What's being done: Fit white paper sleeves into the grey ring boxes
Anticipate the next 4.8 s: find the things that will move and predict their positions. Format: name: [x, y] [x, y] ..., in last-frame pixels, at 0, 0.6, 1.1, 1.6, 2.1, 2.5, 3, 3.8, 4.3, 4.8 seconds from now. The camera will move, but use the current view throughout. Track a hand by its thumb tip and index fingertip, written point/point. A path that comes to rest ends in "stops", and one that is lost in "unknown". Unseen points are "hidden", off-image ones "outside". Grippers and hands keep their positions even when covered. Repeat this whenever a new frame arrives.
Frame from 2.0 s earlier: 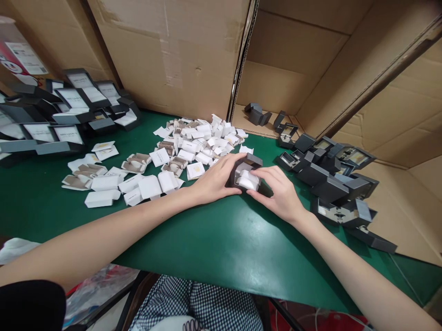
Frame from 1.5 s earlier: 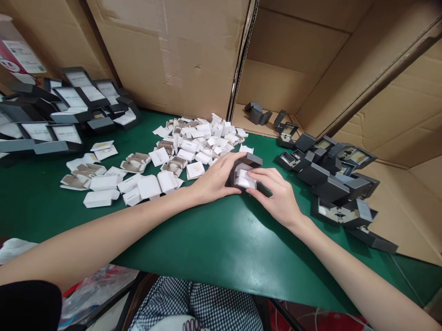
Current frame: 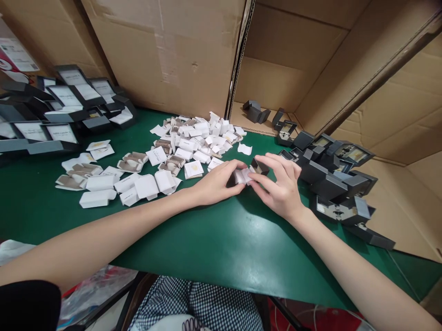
left hand: [246, 184]/[248, 171] [241, 182]/[247, 179] [248, 186]/[244, 186] [243, 179]/[247, 179] [248, 177]/[249, 176] [247, 178]/[244, 180] [250, 180]/[246, 181] [249, 182]/[244, 183] [246, 182]/[244, 185] [248, 181]/[246, 182]
right hand: [253, 181]/[249, 178] [252, 181]/[251, 185] [252, 183]/[253, 187] [249, 186]/[250, 180] [252, 181]/[252, 182] [253, 181]/[253, 183] [254, 180]/[253, 181] [254, 184]/[254, 187] [257, 174]/[252, 169] [255, 173]/[251, 169]

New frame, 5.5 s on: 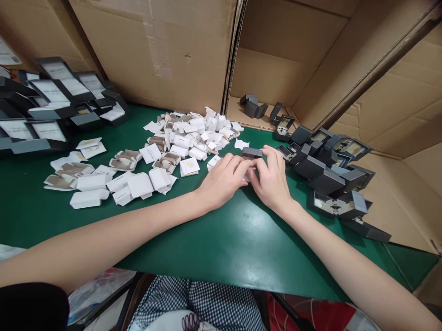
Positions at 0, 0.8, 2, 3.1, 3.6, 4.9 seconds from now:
grey ring box: [251, 161] [251, 163] [251, 160] [248, 165] [248, 166] [245, 175]
white ring insert: [247, 175] [247, 176] [249, 173] [246, 173] [246, 172] [242, 185]
white lid liner card: hidden [214, 162] [214, 162] [214, 162] [219, 167] [239, 168]
left hand: [245, 179]/[249, 169] [243, 182]/[246, 170] [245, 184]/[251, 171] [237, 184]/[249, 174] [212, 162]/[225, 162] [238, 180]/[244, 167]
right hand: [250, 169]/[250, 169] [253, 167]/[253, 169] [253, 173]/[248, 169] [266, 176]/[249, 171] [274, 169]/[268, 171] [253, 193]/[248, 183]

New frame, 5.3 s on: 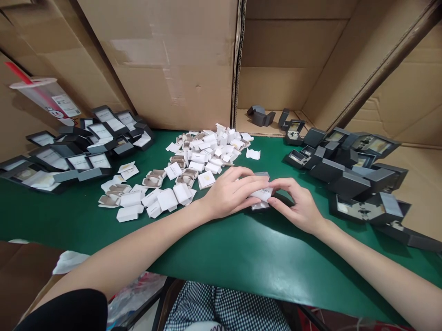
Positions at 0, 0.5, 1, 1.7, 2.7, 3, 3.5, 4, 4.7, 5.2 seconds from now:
grey ring box: [260, 190] [264, 193] [263, 198] [263, 200] [264, 206] [263, 207] [261, 207] [257, 207] [204, 145] [152, 146]
white ring insert: [260, 202] [265, 198] [262, 201] [263, 202] [264, 209] [264, 211] [262, 211] [257, 212] [206, 151] [156, 149]
white lid liner card: [262, 193] [263, 186] [264, 187] [262, 191] [260, 192] [259, 194] [258, 195] [256, 195] [198, 134] [148, 140]
left hand: [262, 202]/[270, 185] [252, 187]/[263, 173] [255, 190]/[264, 178] [254, 193]/[267, 180] [261, 193]/[266, 186] [261, 191]/[265, 187] [259, 191]/[265, 188] [256, 189]/[263, 188] [194, 135]/[195, 126] [144, 140]/[147, 132]
right hand: [269, 199]/[269, 187] [270, 191]/[271, 182] [274, 188]/[274, 185] [272, 191]/[270, 189] [263, 196]/[264, 185] [264, 196]/[263, 186] [266, 193]/[263, 186] [268, 191]/[264, 185] [277, 182]/[271, 181] [274, 185]/[269, 184]

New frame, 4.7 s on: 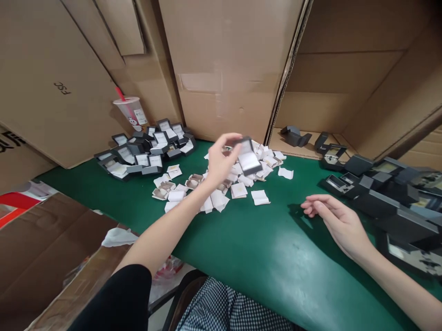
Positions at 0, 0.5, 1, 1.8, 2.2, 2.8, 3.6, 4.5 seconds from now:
grey ring box: [249, 157] [197, 152] [193, 145] [197, 148] stops
white ring insert: [249, 163] [199, 155] [198, 153] stops
white lid liner card: [245, 147] [195, 146] [195, 145] stops
grey ring box: hidden hidden hidden [308, 185] [310, 191] [305, 195] [306, 194] [297, 195]
white paper sleeve: [260, 197] [260, 197] [260, 197] [281, 202] [283, 199] [302, 195] [309, 192] [295, 196]
left hand: [239, 147]/[241, 140] [191, 145]/[194, 140] [197, 148]/[194, 135] [276, 208]/[271, 207] [279, 201]/[276, 203] [286, 204]/[299, 198] [285, 211]/[302, 202] [286, 212]/[298, 211]
right hand: [315, 203]/[307, 200] [311, 206]/[305, 204] [313, 203]/[308, 202] [309, 207]/[301, 202] [310, 212]/[303, 210] [313, 211]/[310, 204] [323, 202]/[315, 202] [316, 210]/[297, 201]

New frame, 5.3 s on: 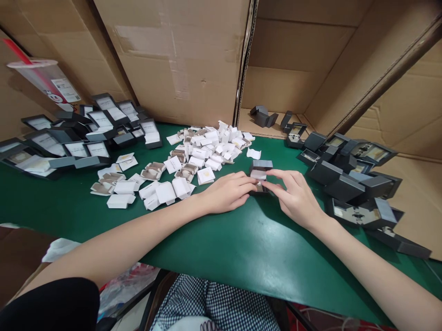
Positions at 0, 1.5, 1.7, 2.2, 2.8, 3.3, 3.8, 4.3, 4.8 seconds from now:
white ring insert: hidden hidden hidden hidden [226, 167] [232, 175] [235, 178] [259, 200] [266, 190]
left hand: [248, 195]/[258, 192] [247, 192]/[250, 190] [247, 193]/[249, 190] [249, 194]/[252, 191] [222, 169]/[222, 165] [235, 178]/[233, 176] [238, 184]/[237, 172] [261, 211]/[266, 195] [258, 201]/[264, 184]
right hand: [278, 188]/[259, 182] [270, 195]/[257, 190] [269, 195]/[257, 190] [268, 196]/[257, 191] [269, 197]/[257, 190] [267, 198]/[259, 192] [268, 196]/[261, 192] [264, 209]/[260, 192] [272, 198]/[270, 186]

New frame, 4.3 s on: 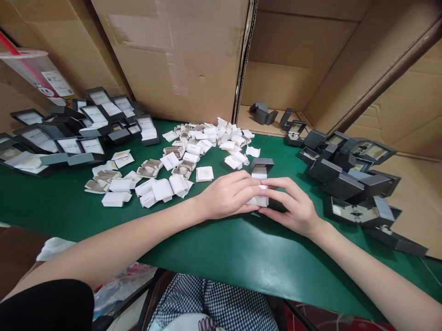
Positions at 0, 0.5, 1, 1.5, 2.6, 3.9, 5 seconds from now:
grey ring box: [261, 171] [261, 171] [262, 179] [260, 179] [250, 186] [259, 186] [258, 189]
white paper sleeve: [259, 173] [259, 173] [260, 173] [257, 176] [250, 182] [258, 184] [260, 185]
white ring insert: [258, 199] [265, 189] [264, 186] [261, 186] [251, 195] [251, 195] [253, 190]
left hand: [261, 209]/[265, 194] [257, 200]/[263, 183] [255, 199]/[256, 159] [255, 201]/[256, 160] [244, 180]/[239, 182] [256, 184]/[260, 176] [251, 192]/[254, 195]
right hand: [263, 207]/[259, 191] [271, 197]/[270, 185] [271, 193]/[267, 183] [269, 195]/[263, 184] [259, 204]/[251, 193] [261, 196]/[259, 192] [262, 195]/[264, 201]

